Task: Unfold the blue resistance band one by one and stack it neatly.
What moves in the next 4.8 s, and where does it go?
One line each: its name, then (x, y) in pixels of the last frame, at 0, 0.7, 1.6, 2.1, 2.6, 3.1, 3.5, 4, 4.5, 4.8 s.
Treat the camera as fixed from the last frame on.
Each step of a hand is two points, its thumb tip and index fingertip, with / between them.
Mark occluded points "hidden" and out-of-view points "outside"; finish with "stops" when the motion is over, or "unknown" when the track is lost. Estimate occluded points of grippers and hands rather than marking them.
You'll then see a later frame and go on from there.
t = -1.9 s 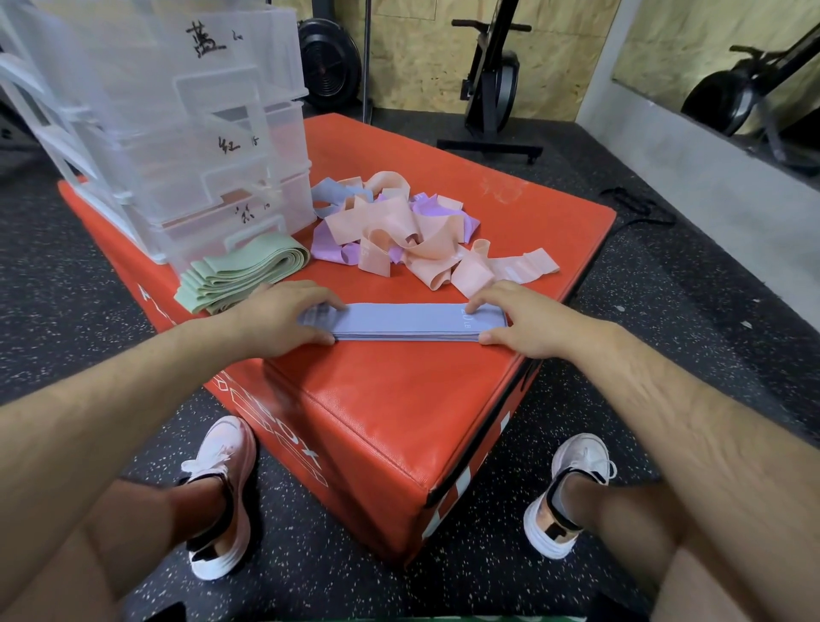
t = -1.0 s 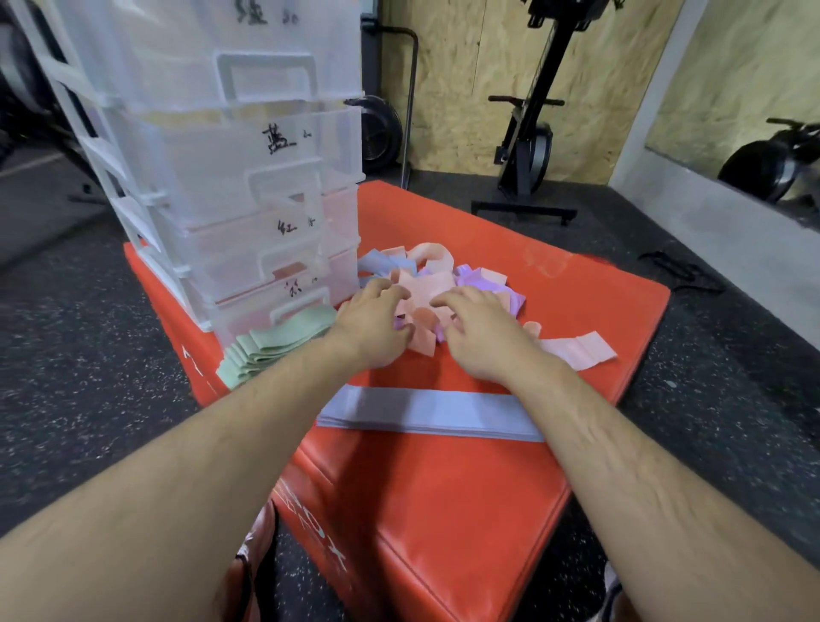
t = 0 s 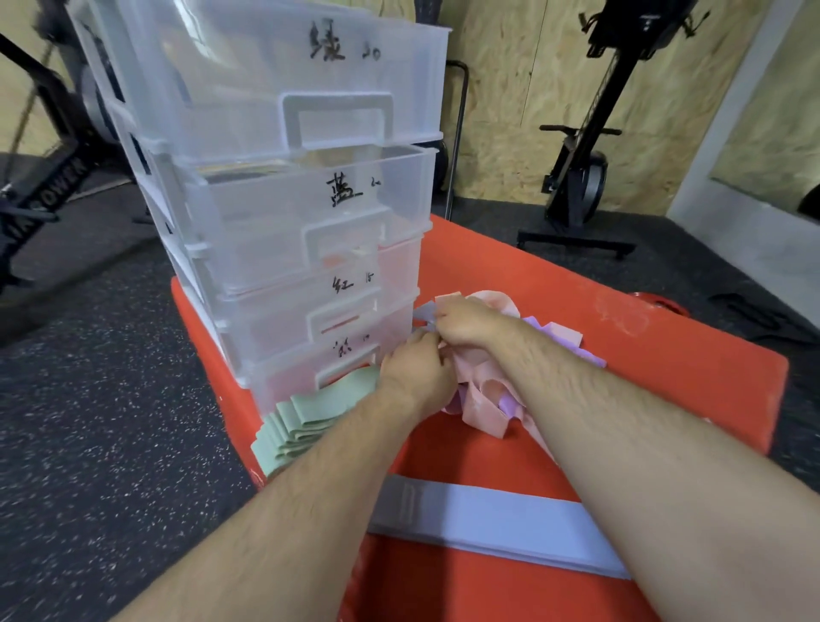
blue resistance band: (427, 314) (539, 159) (599, 429) (573, 451) (558, 402) (559, 425) (536, 456) (535, 468) (516, 419) (491, 405)
left hand: (443, 355)/(442, 350) (505, 291)/(488, 221) (606, 375)/(598, 385) (586, 369)/(589, 383) (534, 356)/(557, 289) (595, 440)/(589, 391) (545, 382)/(558, 361) (547, 386)/(532, 392) (533, 345)/(517, 351) (447, 301)/(442, 312)
right hand: (440, 333)/(438, 336) (644, 123)/(591, 59) (681, 403)/(642, 364) (661, 421)/(663, 379) (557, 433)/(582, 403) (633, 356)/(632, 345) (576, 421)/(596, 340) (562, 399)/(557, 380) (516, 428)/(522, 412) (512, 481)/(537, 462)

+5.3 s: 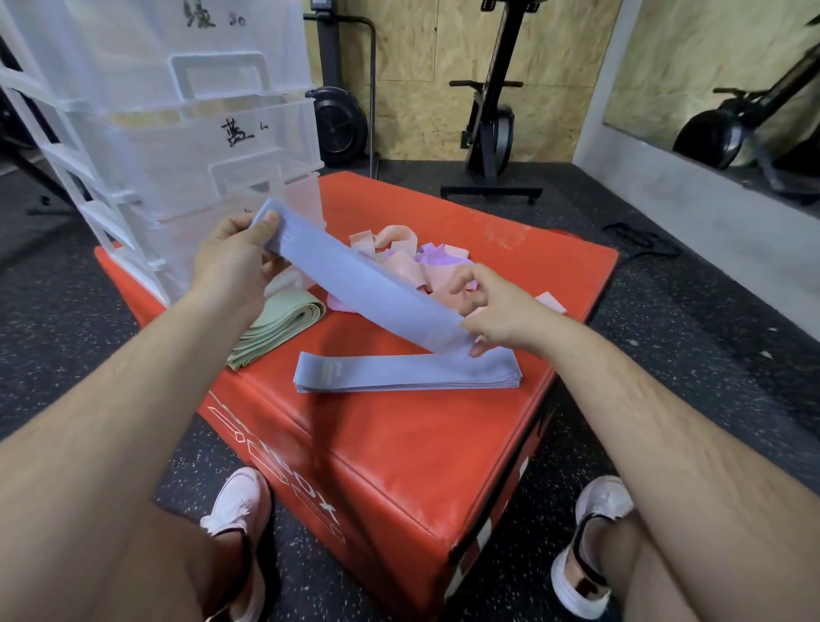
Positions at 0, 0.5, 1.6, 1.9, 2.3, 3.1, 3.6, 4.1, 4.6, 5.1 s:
stack of blue resistance bands: (407, 372) (407, 372) (407, 372) (407, 372) (407, 372) (407, 372) (430, 375) (439, 377) (437, 374) (480, 370)
blue resistance band: (365, 285) (335, 358) (398, 341) (402, 367) (409, 369) (411, 370) (432, 365) (444, 367) (444, 366) (488, 356)
left hand: (275, 219)/(267, 226) (277, 279)/(281, 282) (297, 327)/(287, 327) (308, 363)/(293, 365) (317, 363)/(298, 360) (312, 355)/(316, 354) (424, 390)/(422, 357) (438, 389)/(445, 354) (440, 392)/(451, 359) (483, 353)/(477, 343)
right hand: (472, 328)/(452, 303) (462, 331)/(462, 355) (505, 330)/(502, 322) (502, 358)/(494, 357) (504, 358)/(501, 361) (501, 371)/(507, 369) (468, 346)/(479, 343) (499, 368)/(516, 362) (493, 364)/(499, 359) (519, 322)/(531, 322)

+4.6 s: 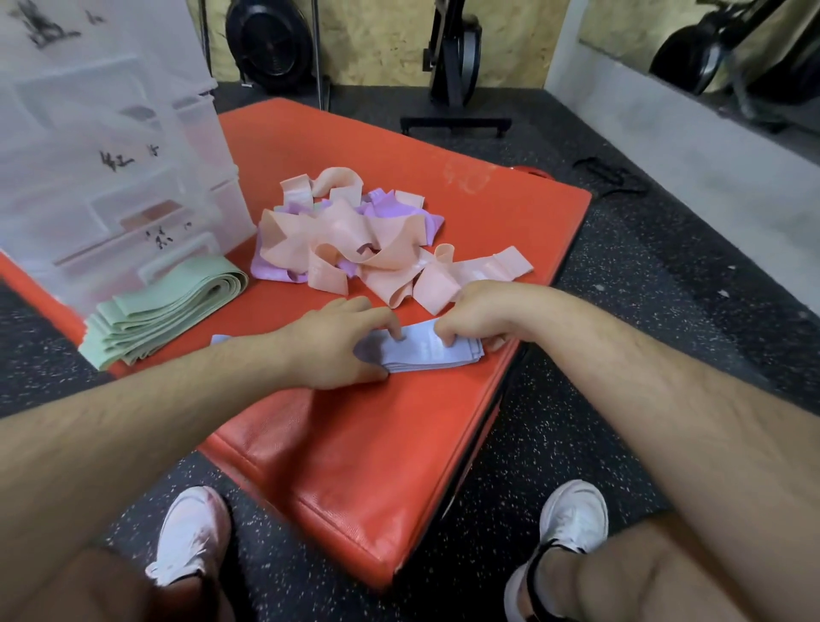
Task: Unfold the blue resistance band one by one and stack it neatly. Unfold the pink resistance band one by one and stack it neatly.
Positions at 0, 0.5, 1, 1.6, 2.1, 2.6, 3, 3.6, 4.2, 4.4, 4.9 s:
stack of blue resistance bands: (384, 353) (434, 352) (389, 361) (346, 358) (345, 373) (345, 377) (324, 378) (111, 346) (42, 346) (40, 348) (12, 330)
blue resistance band: (391, 346) (440, 336) hidden hidden hidden hidden hidden hidden hidden hidden hidden
left hand: (387, 377)/(399, 336) (433, 333)/(428, 319) (397, 261)/(418, 276) (355, 310)/(357, 298) (335, 332)/(337, 329) (323, 343)/(327, 341) (355, 356)/(361, 312) (233, 338)/(235, 301) (183, 343)/(182, 333) (199, 373)/(191, 337) (239, 319)/(240, 269)
right hand: (448, 342)/(455, 334) (477, 293)/(490, 293) (365, 302)/(379, 300) (408, 367)/(396, 326) (407, 371)/(396, 331) (396, 354)/(411, 336) (372, 347)/(386, 330) (284, 282)/(286, 264) (225, 307)/(230, 293) (225, 311)/(227, 297) (242, 280)/(237, 269)

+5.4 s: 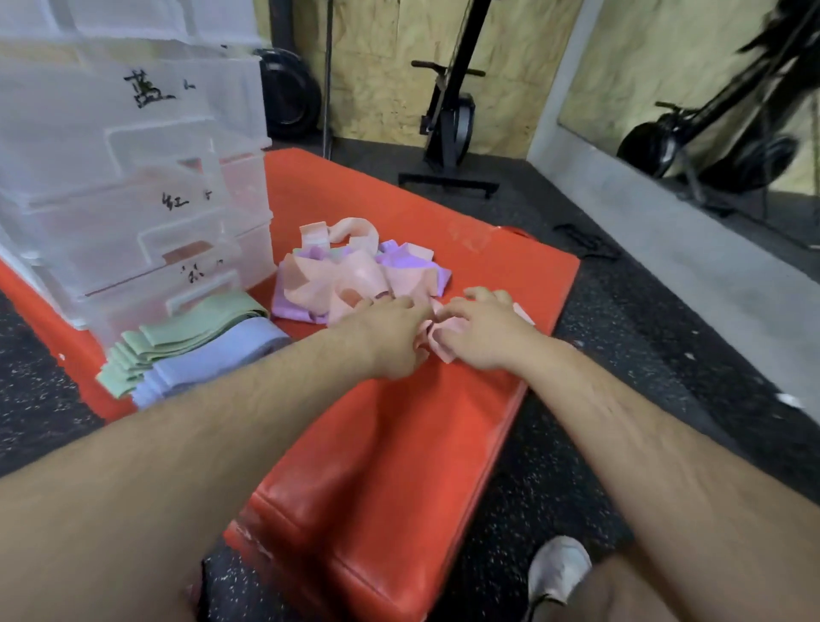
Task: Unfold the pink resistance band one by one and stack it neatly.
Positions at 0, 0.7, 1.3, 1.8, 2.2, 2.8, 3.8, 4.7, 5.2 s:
pink resistance band: (446, 336) (438, 309) (399, 305) (386, 322) (393, 343) (396, 349) (411, 369) (406, 379) (407, 383)
left hand: (429, 347)/(429, 314) (445, 257)/(449, 237) (387, 251)/(375, 271) (371, 241)/(371, 262) (379, 235)/(381, 236) (407, 259)/(403, 247) (306, 342)/(300, 348) (303, 376)/(307, 374) (336, 360)/(337, 345)
right hand: (435, 332)/(434, 321) (476, 253)/(451, 214) (435, 243)/(432, 257) (399, 267)/(412, 260) (409, 263)/(408, 264) (400, 289)/(405, 266) (510, 386)/(514, 379) (506, 377)/(498, 372) (472, 338)/(459, 342)

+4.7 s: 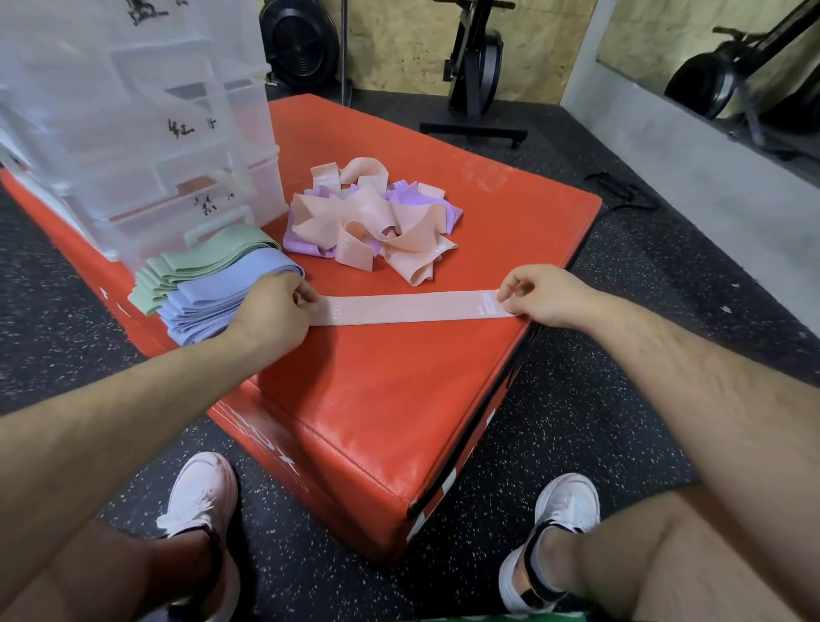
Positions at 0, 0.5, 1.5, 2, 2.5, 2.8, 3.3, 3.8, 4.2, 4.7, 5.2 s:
pink resistance band: (406, 224) (406, 224) (397, 217) (410, 189) (392, 214) (400, 219) (415, 238) (414, 307) (411, 306) (408, 306) (404, 310)
left hand: (311, 302)/(315, 301) (341, 288)/(343, 274) (376, 165)/(369, 167) (394, 118)/(397, 110) (367, 146)/(355, 152) (313, 158)/(300, 162) (305, 209)/(292, 213) (302, 292)/(305, 292) (305, 296)/(305, 287) (301, 296)/(306, 289) (401, 269)/(406, 248)
right hand: (510, 307)/(502, 302) (475, 267)/(462, 271) (383, 196)/(401, 187) (404, 123)/(389, 136) (374, 181)/(392, 212) (404, 222)/(413, 227) (507, 251)/(515, 241) (507, 290)/(507, 271) (503, 296)/(501, 289) (496, 287)/(491, 289) (408, 270)/(415, 277)

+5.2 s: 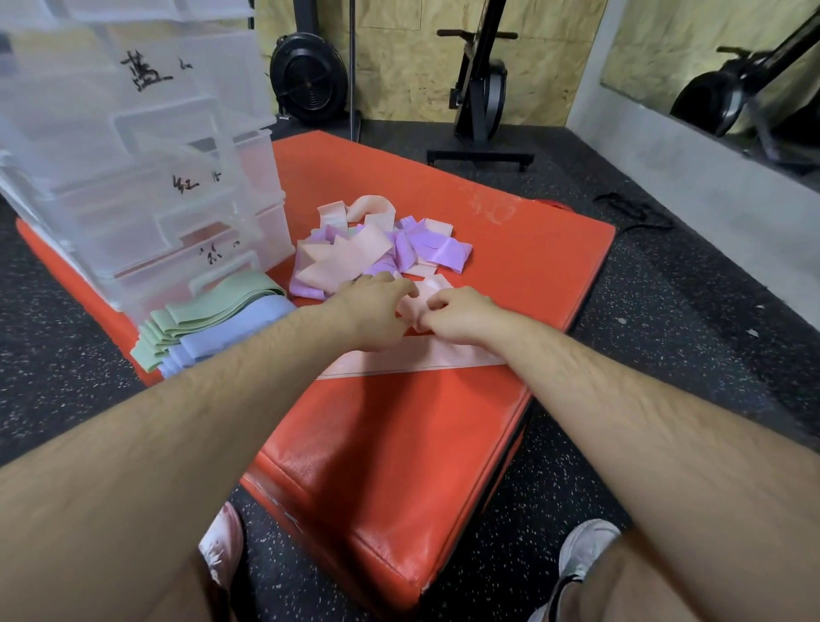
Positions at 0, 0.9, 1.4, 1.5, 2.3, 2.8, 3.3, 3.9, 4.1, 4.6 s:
pink resistance band: (423, 299) (406, 284) (386, 294) (383, 293) (370, 283) (381, 274) (417, 294) (424, 359) stops
left hand: (409, 314)/(414, 291) (378, 296)/(373, 270) (392, 256)/(384, 224) (393, 262)/(385, 237) (380, 281)/(374, 267) (342, 254)/(337, 246) (331, 272)/(325, 268) (320, 342)/(321, 325) (316, 345)/(324, 332) (322, 336)/(323, 338)
right hand: (416, 315)/(424, 320) (415, 294)/(414, 283) (410, 277)/(395, 278) (411, 279)/(393, 281) (382, 293)/(386, 263) (440, 310)/(448, 302) (518, 317)/(515, 305) (531, 351)/(518, 327) (531, 349)/(517, 340) (526, 351)/(511, 344)

